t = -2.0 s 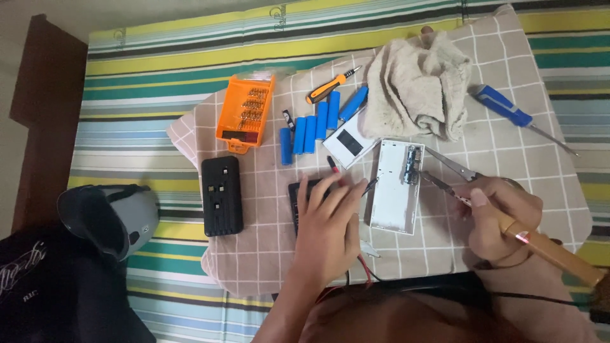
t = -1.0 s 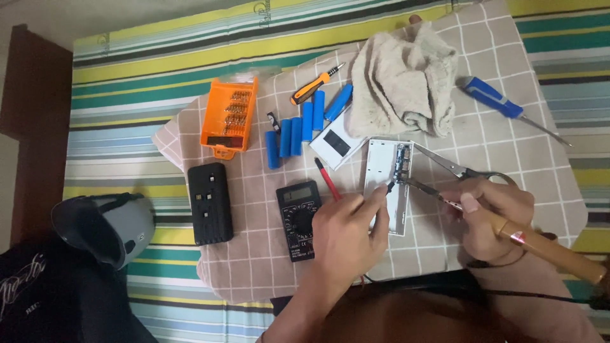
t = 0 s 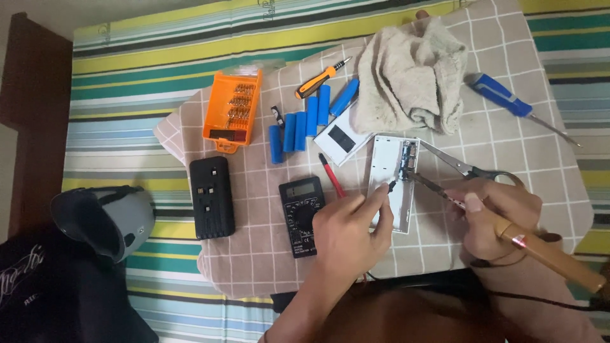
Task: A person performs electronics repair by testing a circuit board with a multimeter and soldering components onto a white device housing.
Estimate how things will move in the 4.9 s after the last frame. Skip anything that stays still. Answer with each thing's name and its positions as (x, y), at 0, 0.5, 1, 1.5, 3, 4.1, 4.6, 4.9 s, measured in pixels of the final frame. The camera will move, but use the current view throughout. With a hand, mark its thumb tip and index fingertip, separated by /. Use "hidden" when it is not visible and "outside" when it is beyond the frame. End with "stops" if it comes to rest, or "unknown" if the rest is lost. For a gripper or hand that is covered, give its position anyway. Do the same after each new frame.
wooden-handled soldering iron: (507, 231) (494, 243) (494, 234) (521, 231) (445, 161) (259, 212) (266, 214) (268, 210)
black multimeter probe: (388, 191) (390, 192) (392, 191) (392, 192) (390, 193) (248, 255) (232, 228) (316, 216)
red multimeter probe: (332, 175) (332, 175) (332, 175) (332, 175) (332, 175) (328, 183) (325, 177) (364, 168)
left hand: (383, 199)/(387, 185) (385, 199)/(390, 186) (385, 200)/(392, 188) (387, 199)/(390, 184) (384, 202)/(387, 188) (276, 242)/(261, 226) (250, 238)/(231, 220) (316, 225)/(318, 199)
right hand: (470, 195)/(449, 195) (456, 201)/(440, 205) (452, 190)/(444, 205) (487, 191)/(470, 178) (407, 151)/(424, 147) (330, 204)/(320, 171) (335, 195)/(330, 170) (368, 189)/(364, 153)

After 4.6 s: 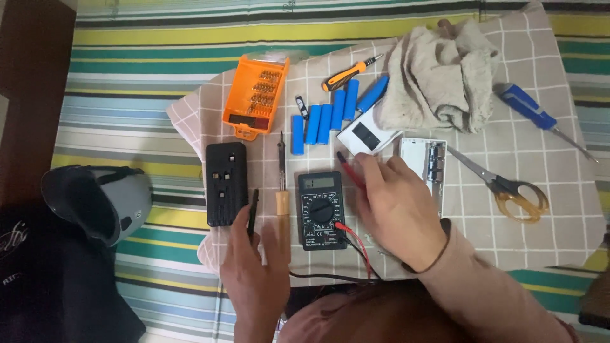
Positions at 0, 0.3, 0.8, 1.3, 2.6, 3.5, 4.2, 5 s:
black multimeter probe: (253, 215) (351, 207) (433, 191) stops
red multimeter probe: (351, 171) (395, 165) (501, 161) (486, 172) (484, 179) (479, 182) (482, 184) (476, 186)
left hand: (272, 227)/(251, 208) (351, 217)/(353, 191) (422, 208)/(430, 189) (416, 206)/(426, 189) (418, 210)/(426, 193) stops
right hand: (360, 190)/(359, 164) (399, 186)/(401, 148) (485, 163)/(490, 160) (468, 167)/(477, 165) (463, 173)/(471, 170) (460, 175)/(463, 174) (464, 176)/(467, 175) (456, 177)/(460, 177)

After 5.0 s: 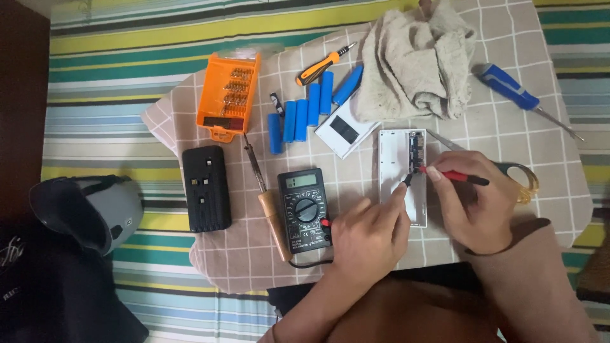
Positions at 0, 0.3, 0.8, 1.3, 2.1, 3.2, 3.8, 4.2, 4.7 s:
red multimeter probe: (455, 175) (455, 175) (468, 166) (462, 168) stops
right hand: (432, 168)/(436, 168) (434, 168)/(438, 168) (446, 162)/(451, 159) (442, 161)/(445, 160) (443, 163)/(445, 163) (439, 164)/(442, 163) stops

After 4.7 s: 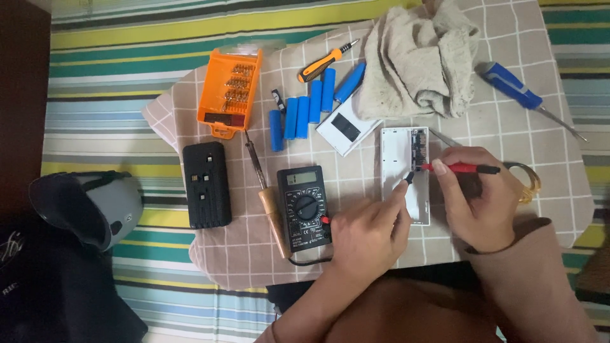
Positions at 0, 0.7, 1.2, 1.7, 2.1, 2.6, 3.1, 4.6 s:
right hand: (439, 161)/(442, 161) (442, 161)/(444, 160) (441, 161)/(444, 161) (441, 160)/(443, 160) (441, 160)/(443, 161) (442, 159)/(443, 160) (442, 159)/(444, 160) (449, 153)/(446, 152)

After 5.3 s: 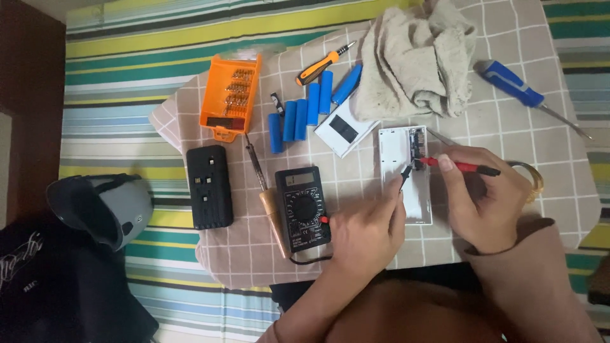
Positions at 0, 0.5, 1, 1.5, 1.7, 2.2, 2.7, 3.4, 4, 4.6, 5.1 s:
black multimeter probe: (404, 176) (403, 175) (404, 175) (403, 176) (404, 176) (404, 176) (403, 176) (404, 169) (409, 158) stops
left hand: (396, 197)/(399, 176) (396, 197)/(399, 176) (396, 197)/(399, 176) (396, 197)/(399, 175) (396, 196)/(400, 176) (397, 197)/(399, 176) (396, 195)/(399, 174) (397, 190)/(398, 170) (405, 185)/(407, 161) stops

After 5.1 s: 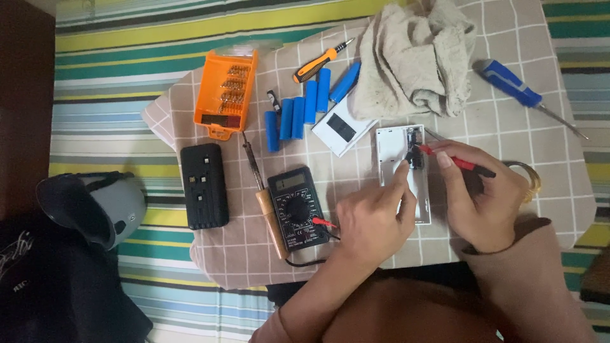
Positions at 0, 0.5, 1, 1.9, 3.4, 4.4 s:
black multimeter probe: (408, 158) (409, 158) (410, 157) (408, 158) (415, 156) (412, 145)
left hand: (405, 187)/(407, 164) (403, 187)/(406, 164) (403, 186)/(406, 163) (403, 185)/(405, 162) (408, 183)/(412, 160) (407, 176)/(410, 151)

